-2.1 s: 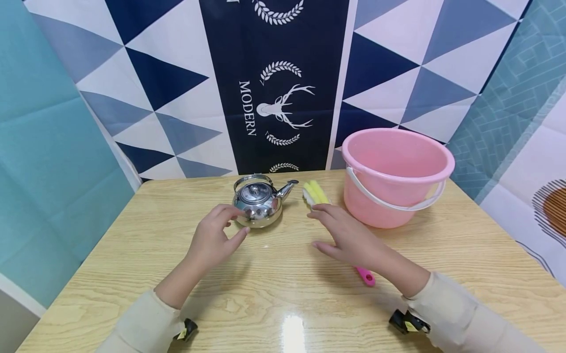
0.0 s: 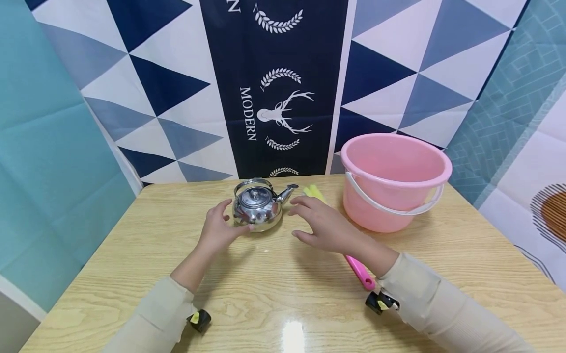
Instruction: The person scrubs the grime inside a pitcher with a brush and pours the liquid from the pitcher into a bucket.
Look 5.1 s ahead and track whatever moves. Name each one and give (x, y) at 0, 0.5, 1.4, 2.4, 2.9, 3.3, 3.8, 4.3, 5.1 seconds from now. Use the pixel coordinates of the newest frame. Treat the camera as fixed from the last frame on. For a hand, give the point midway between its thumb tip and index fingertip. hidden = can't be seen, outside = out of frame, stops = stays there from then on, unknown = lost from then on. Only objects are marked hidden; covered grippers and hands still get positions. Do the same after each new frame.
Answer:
left hand: (251, 212) (255, 208) (260, 202) stops
right hand: (299, 224) (294, 220) (283, 208) (262, 197) (260, 204) (261, 200) (260, 196) (264, 193) (275, 195)

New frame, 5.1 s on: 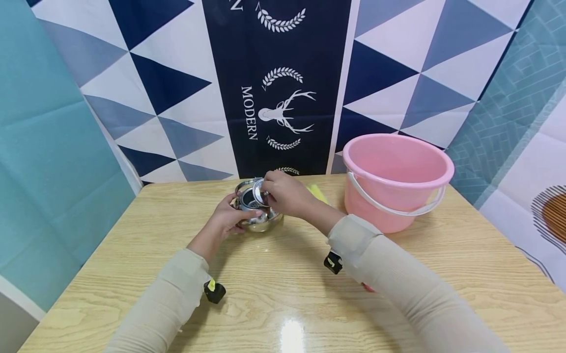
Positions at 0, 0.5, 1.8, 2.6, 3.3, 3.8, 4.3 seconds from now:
round steel teapot lid: (261, 192) (269, 201) (284, 245) (286, 257) (286, 258) (290, 257) (290, 257)
right hand: (276, 194) (284, 202) (298, 247) (300, 258) (298, 257) (297, 247) (289, 228)

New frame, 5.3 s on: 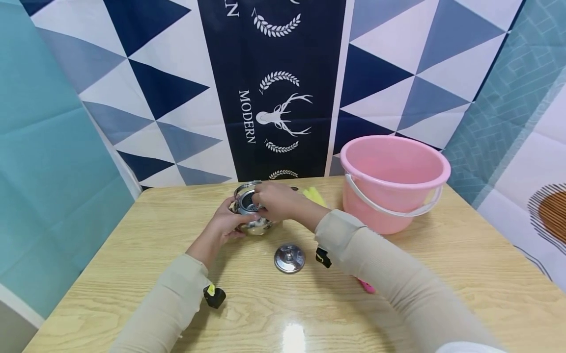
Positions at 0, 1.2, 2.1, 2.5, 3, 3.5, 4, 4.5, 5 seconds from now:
steel tea strainer basket: (250, 201) (249, 201) (250, 197) (253, 189) (257, 188) (268, 190) (281, 195) (291, 208) (295, 225)
right hand: (269, 210) (269, 212) (267, 208) (272, 202) (276, 200) (288, 195) (300, 202) (310, 217) (315, 232)

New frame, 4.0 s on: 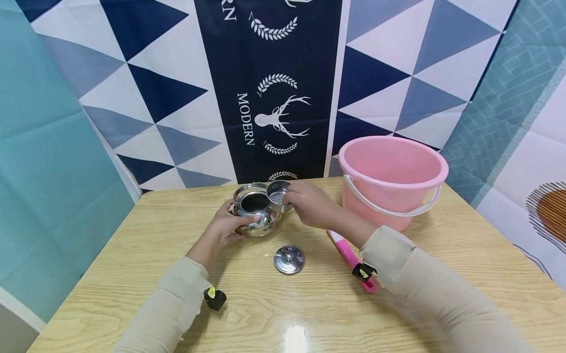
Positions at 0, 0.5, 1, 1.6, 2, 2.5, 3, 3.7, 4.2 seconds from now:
steel tea strainer basket: (279, 196) (290, 209) (294, 226) stops
right hand: (299, 203) (309, 218) (314, 232) (313, 234) (313, 234) (317, 228) (337, 231) (349, 240) (343, 239)

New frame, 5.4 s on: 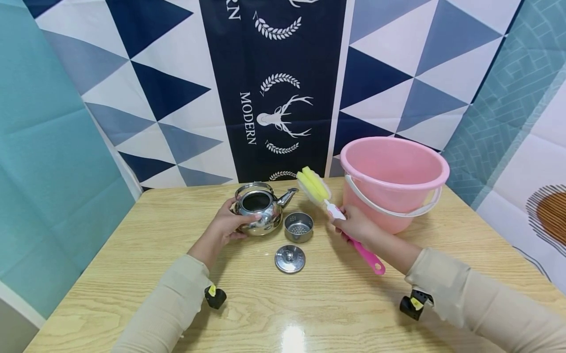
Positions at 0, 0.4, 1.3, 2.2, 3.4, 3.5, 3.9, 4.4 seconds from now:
yellow sponge brush with pink handle: (336, 214) (334, 209) (307, 182) (280, 167) (272, 181) (272, 181) (266, 179) (266, 173)
right hand: (342, 221) (341, 215) (326, 183) (290, 177) (281, 207) (281, 206) (277, 195) (274, 182)

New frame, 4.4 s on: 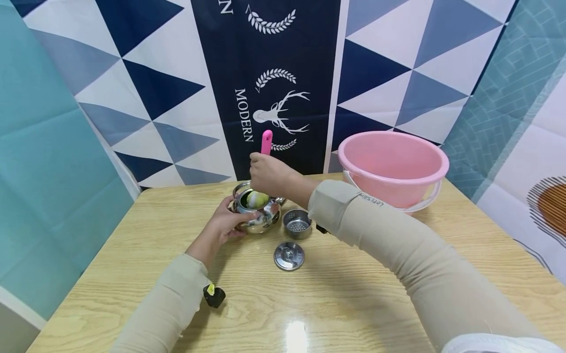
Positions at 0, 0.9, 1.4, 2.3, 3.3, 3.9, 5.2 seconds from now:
yellow sponge brush with pink handle: (263, 172) (265, 177) (266, 175) (265, 178) (275, 179) (267, 183) (270, 179)
right hand: (271, 180) (275, 195) (276, 185) (274, 195) (282, 202) (271, 198) (275, 194)

